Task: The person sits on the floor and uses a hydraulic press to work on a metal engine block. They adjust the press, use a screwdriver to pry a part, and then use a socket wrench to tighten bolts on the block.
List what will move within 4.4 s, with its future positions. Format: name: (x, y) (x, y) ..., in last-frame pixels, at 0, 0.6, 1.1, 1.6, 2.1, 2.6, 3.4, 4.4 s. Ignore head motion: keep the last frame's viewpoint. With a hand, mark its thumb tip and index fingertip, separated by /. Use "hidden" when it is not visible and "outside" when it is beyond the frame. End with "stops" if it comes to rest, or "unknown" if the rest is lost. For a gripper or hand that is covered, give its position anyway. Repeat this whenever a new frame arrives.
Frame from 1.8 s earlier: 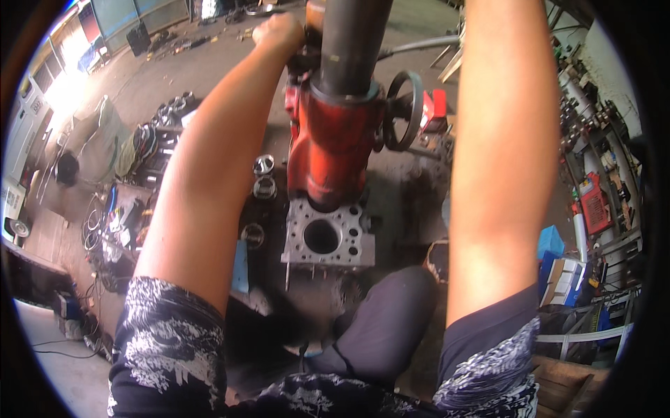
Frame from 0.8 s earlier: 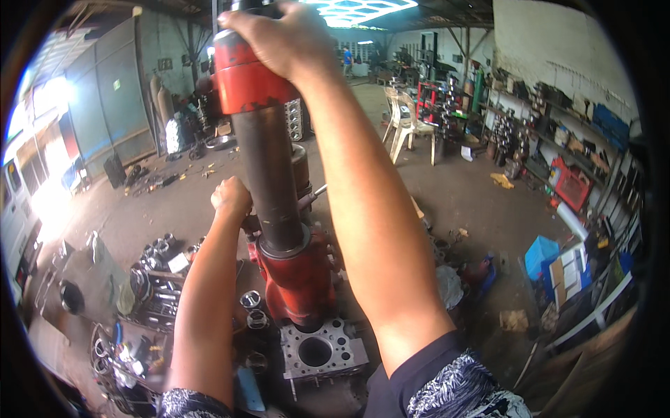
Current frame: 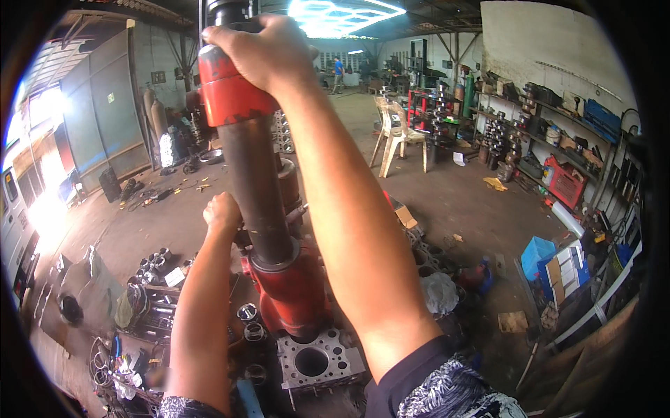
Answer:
right hand: (212, 39)/(233, 40) (205, 36)/(237, 31) (197, 33)/(241, 22) (208, 28)/(230, 26) (203, 23)/(229, 20) (205, 13)/(231, 19) (218, 69)/(236, 72) (227, 110)/(246, 105)

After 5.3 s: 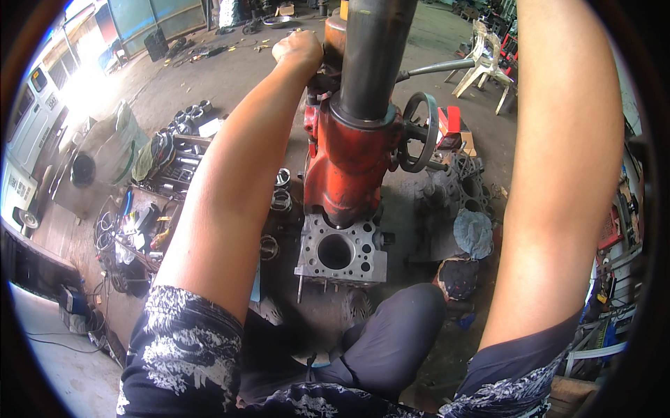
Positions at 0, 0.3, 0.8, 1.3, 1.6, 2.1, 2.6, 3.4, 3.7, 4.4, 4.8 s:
left hand: (310, 53)/(307, 50) (310, 51)/(306, 49) (310, 51)/(307, 49) (313, 52)/(306, 50) (310, 50)/(308, 48) (311, 52)/(305, 49) (316, 54)/(302, 50) (305, 34)/(287, 35) (225, 256)/(214, 254) (193, 293)/(186, 284) (170, 240)/(166, 231)
right hand: outside outside outside outside outside outside outside outside outside (481, 131)/(476, 124) (382, 224)/(388, 216)

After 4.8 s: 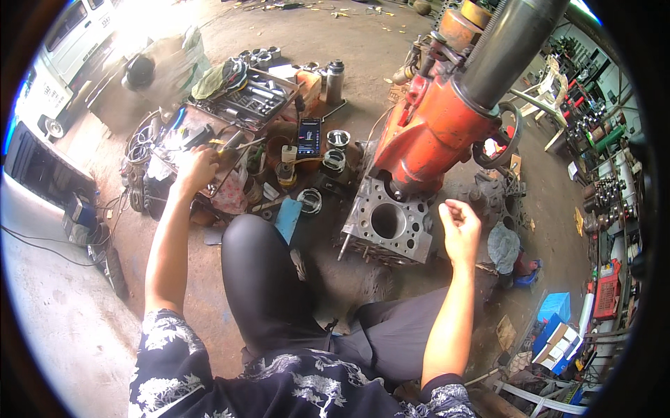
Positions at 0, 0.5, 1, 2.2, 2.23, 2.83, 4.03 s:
yellow-handled screwdriver: (223, 149) (266, 131) (358, 211) (347, 194) (347, 193) (344, 189) (342, 189)
left hand: (217, 165)/(214, 155) (250, 151)/(244, 139) (340, 214)/(342, 199) (333, 203)/(326, 190) (332, 203)/(325, 189) (331, 198)/(323, 186) (329, 198)/(322, 185)
right hand: (441, 207)/(446, 202) (428, 206)/(438, 203) (415, 219)/(427, 215) (397, 202)/(408, 205) stops

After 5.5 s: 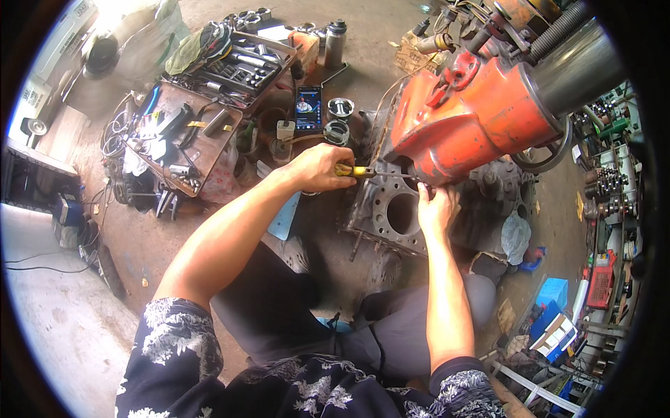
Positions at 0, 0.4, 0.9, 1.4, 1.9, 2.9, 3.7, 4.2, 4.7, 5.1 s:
yellow-handled screwdriver: (364, 171) (367, 176) (364, 176) (363, 173) (362, 171) (368, 174) (371, 178) stops
left hand: (351, 184)/(346, 167) (352, 187)/(351, 169) (351, 187)/(348, 169) (350, 184)/(347, 166) (349, 184)/(345, 165) (359, 185)/(350, 170) (364, 188)/(352, 173) (364, 190)/(350, 174) (369, 189)/(351, 177) (372, 191)/(351, 181)

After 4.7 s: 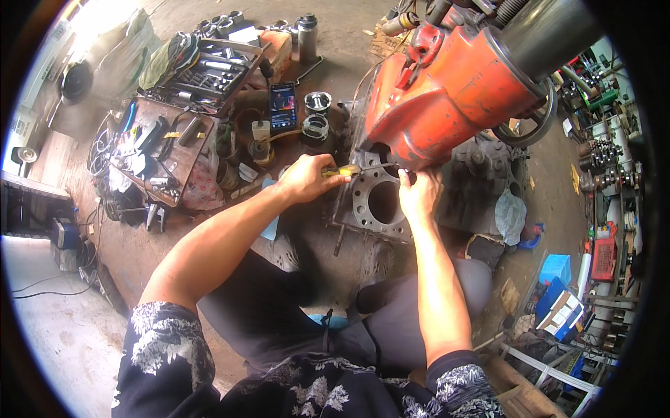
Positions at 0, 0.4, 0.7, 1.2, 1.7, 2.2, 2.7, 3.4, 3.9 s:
yellow-handled screwdriver: (353, 170) (352, 173) (353, 178) (356, 175) (400, 193) (416, 222) (411, 217) (411, 197) (405, 194)
small metal tool bit: hidden hidden hidden hidden hidden (410, 175) (413, 196) (415, 209) (406, 208)
left hand: (348, 181)/(330, 170) (351, 183)/(331, 174) (354, 185)/(331, 182) (350, 169)/(337, 197) (383, 200)/(373, 219) (404, 234)/(389, 240) (391, 243)/(380, 223) (398, 227)/(388, 208) (399, 227)/(388, 208)
right hand: (401, 174)/(410, 167) (402, 176)/(408, 169) (405, 179)/(409, 170) (404, 178)/(409, 169) (403, 177)/(411, 168) (403, 176)/(415, 172) (414, 208)/(425, 200) (407, 211)/(407, 205) (404, 207)/(401, 210)

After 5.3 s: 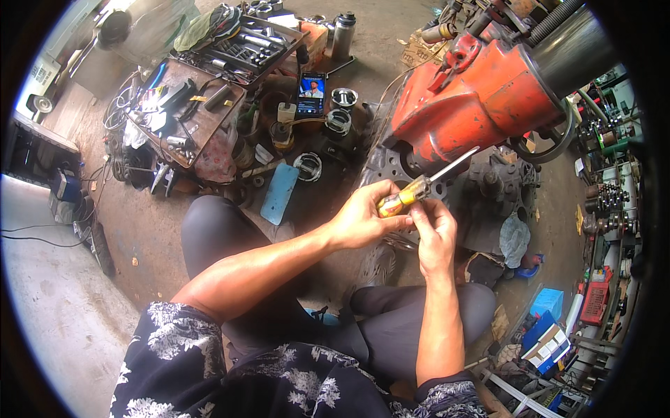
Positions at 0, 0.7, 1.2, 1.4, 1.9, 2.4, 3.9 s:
yellow-handled screwdriver: (417, 189) (418, 190) (419, 192) (417, 187) (215, 83) (224, 83) (193, 102)
left hand: (410, 223)/(402, 205) (413, 225)/(404, 209) (412, 226)/(404, 212) (411, 223)/(404, 206) (227, 110)/(211, 102) (226, 109)/(210, 106) (198, 195)/(191, 189)
right hand: (415, 204)/(412, 210) (416, 206)/(414, 215) (415, 209)/(416, 214) (416, 206)/(416, 207) (492, 278)/(496, 275) (481, 287)/(489, 285) (480, 288)/(482, 303)

